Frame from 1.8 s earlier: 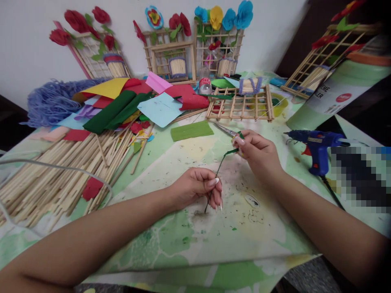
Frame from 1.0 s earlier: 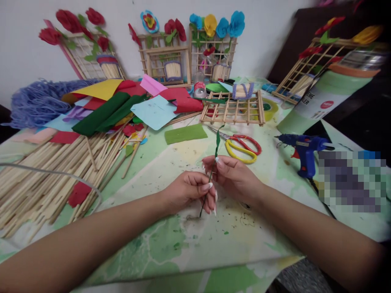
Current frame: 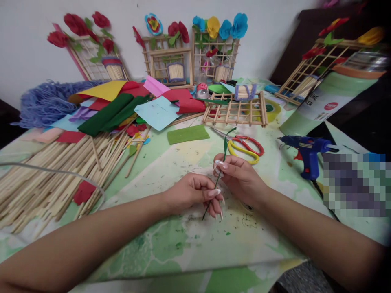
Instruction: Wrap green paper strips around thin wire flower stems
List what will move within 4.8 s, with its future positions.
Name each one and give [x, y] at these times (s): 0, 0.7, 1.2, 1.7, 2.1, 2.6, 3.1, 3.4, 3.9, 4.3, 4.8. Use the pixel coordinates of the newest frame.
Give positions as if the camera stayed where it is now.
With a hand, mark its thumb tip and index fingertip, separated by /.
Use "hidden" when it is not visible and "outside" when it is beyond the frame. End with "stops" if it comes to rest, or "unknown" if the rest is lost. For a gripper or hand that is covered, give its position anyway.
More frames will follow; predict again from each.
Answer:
thin wire stem wrapped in green paper: [217, 181] [218, 182] [214, 188] [210, 188] [208, 186] [204, 184] [207, 182] [210, 188] [207, 196] [204, 195] [208, 198]
left hand: [222, 194]/[220, 202] [221, 189]/[221, 194] [225, 191]/[209, 190] [219, 180]/[215, 185] [217, 182]/[217, 186] [211, 181]/[208, 188] [213, 183]/[208, 189] [217, 191]/[204, 192] [217, 189]/[218, 192] [214, 183]/[217, 188] [221, 187]/[211, 190]
right hand: [219, 164]/[225, 170] [220, 163]/[227, 169] [218, 162]/[225, 169] [217, 160]/[222, 164] [224, 157]/[228, 161] [228, 159]/[229, 160] [227, 155]/[228, 156] [225, 156]/[227, 158] [225, 155]/[224, 144] [219, 169]/[213, 170] [216, 168]/[220, 174]

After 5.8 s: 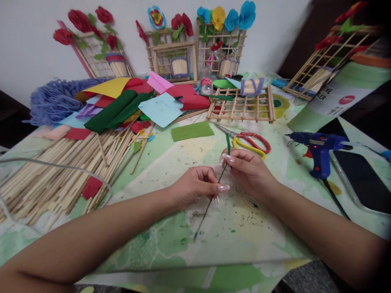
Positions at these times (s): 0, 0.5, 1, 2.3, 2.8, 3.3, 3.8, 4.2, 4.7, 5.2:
thin wire stem wrapped in green paper: [213, 195] [214, 197] [213, 201] [208, 206] [216, 189] [220, 189] [224, 178] [216, 208] [203, 209] [197, 206]
left hand: [231, 191]/[213, 186] [228, 187]/[221, 191] [230, 187]/[227, 190] [233, 185]/[216, 188] [230, 184]/[224, 187] [230, 184]/[224, 190] [229, 186]/[219, 189] [230, 176]/[240, 186] [239, 184]/[220, 189] [232, 171]/[229, 179]
right hand: [225, 156]/[228, 161] [224, 158]/[226, 162] [224, 157]/[226, 161] [221, 159]/[223, 162] [234, 143]/[234, 147] [237, 140]/[237, 144] [248, 130]/[249, 137] [232, 155]/[228, 158] [223, 162]/[225, 165] [227, 158]/[225, 161]

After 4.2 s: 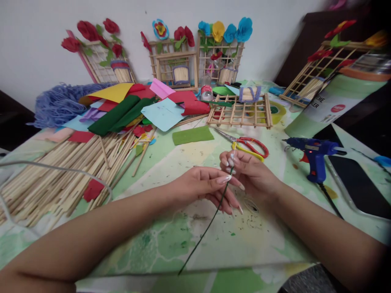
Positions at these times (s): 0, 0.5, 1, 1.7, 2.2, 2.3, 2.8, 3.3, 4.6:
thin wire stem wrapped in green paper: [217, 210] [204, 211] [198, 208] [226, 168] [227, 167] [227, 167] [229, 164] [227, 166] [226, 164]
left hand: [230, 179]/[239, 188] [238, 187]/[221, 191] [231, 174]/[229, 182] [226, 175]/[226, 185] [226, 181]/[222, 189] [227, 181]/[222, 190] [226, 179]/[221, 189] [224, 178]/[220, 187] [223, 177]/[219, 187]
right hand: [232, 159]/[228, 161] [223, 165]/[225, 168] [227, 161]/[224, 165] [261, 128]/[260, 131] [238, 148]/[239, 153] [237, 148]/[239, 154] [225, 162]/[224, 167] [233, 151]/[237, 159] [248, 141]/[242, 140]

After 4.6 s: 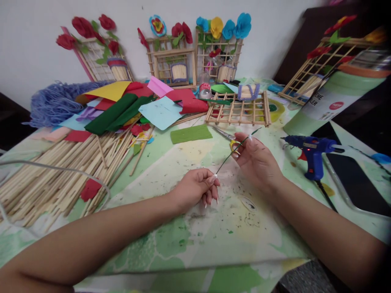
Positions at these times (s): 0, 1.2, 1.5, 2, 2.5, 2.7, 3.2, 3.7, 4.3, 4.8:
thin wire stem wrapped in green paper: [224, 163] [225, 162] [223, 165] [224, 166] [223, 164] [223, 163] [226, 163] [225, 165] [217, 188] [218, 189]
left hand: [221, 176]/[217, 186] [217, 176]/[217, 185] [219, 177]/[218, 187] [220, 177]/[218, 186] [221, 176]/[219, 186] [221, 175]/[218, 184] [224, 172]/[221, 184] [224, 174]/[220, 186] [229, 181]/[226, 192] [232, 179]/[223, 189]
right hand: [246, 139]/[240, 138] [230, 151]/[229, 154] [229, 154]/[224, 151] [229, 151]/[228, 153] [228, 154]/[223, 149] [224, 157]/[226, 164] [229, 152]/[228, 153] [231, 151]/[230, 153] [219, 168]/[227, 173] [220, 165]/[222, 169]

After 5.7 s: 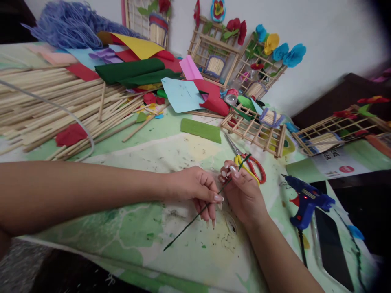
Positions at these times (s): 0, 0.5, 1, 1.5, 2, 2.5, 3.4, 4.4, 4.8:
thin wire stem wrapped in green paper: [210, 203] [208, 205] [208, 205] [207, 204] [205, 207] [205, 202] [209, 194] [215, 188] [215, 190]
left hand: [233, 201]/[215, 203] [231, 206]/[215, 207] [231, 205]/[216, 206] [229, 202]/[214, 205] [230, 204]/[214, 206] [226, 196]/[214, 200] [222, 193]/[213, 200] [224, 192]/[214, 200] [225, 193]/[214, 202]
right hand: [231, 171]/[233, 179] [247, 168]/[242, 170] [252, 163]/[244, 165] [243, 165]/[241, 169] [234, 169]/[232, 171] [235, 169]/[232, 170] [252, 168]/[227, 160] [239, 173]/[231, 175] [236, 172]/[236, 176]

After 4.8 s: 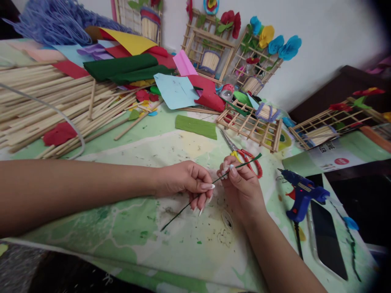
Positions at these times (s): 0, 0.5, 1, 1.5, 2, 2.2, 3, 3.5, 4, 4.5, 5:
thin wire stem wrapped in green paper: [208, 186] [208, 187] [205, 185] [208, 178] [212, 189] [214, 188] [213, 189] [212, 189] [214, 186] [217, 174] [225, 172]
left hand: [218, 188]/[208, 197] [218, 189]/[209, 198] [216, 183]/[208, 190] [217, 179]/[207, 186] [220, 193]/[211, 198] [221, 191]/[209, 194] [222, 190]/[213, 197] [224, 191]/[214, 198] [226, 185]/[223, 192] [224, 180]/[220, 197] [219, 178]/[220, 192]
right hand: [230, 167]/[229, 171] [242, 159]/[243, 163] [246, 156]/[242, 163] [242, 163]/[229, 148] [229, 167]/[230, 176] [228, 165]/[230, 176] [222, 171]/[224, 179] [224, 168]/[223, 176] [223, 167]/[228, 176] [233, 163]/[231, 164] [242, 159]/[237, 160]

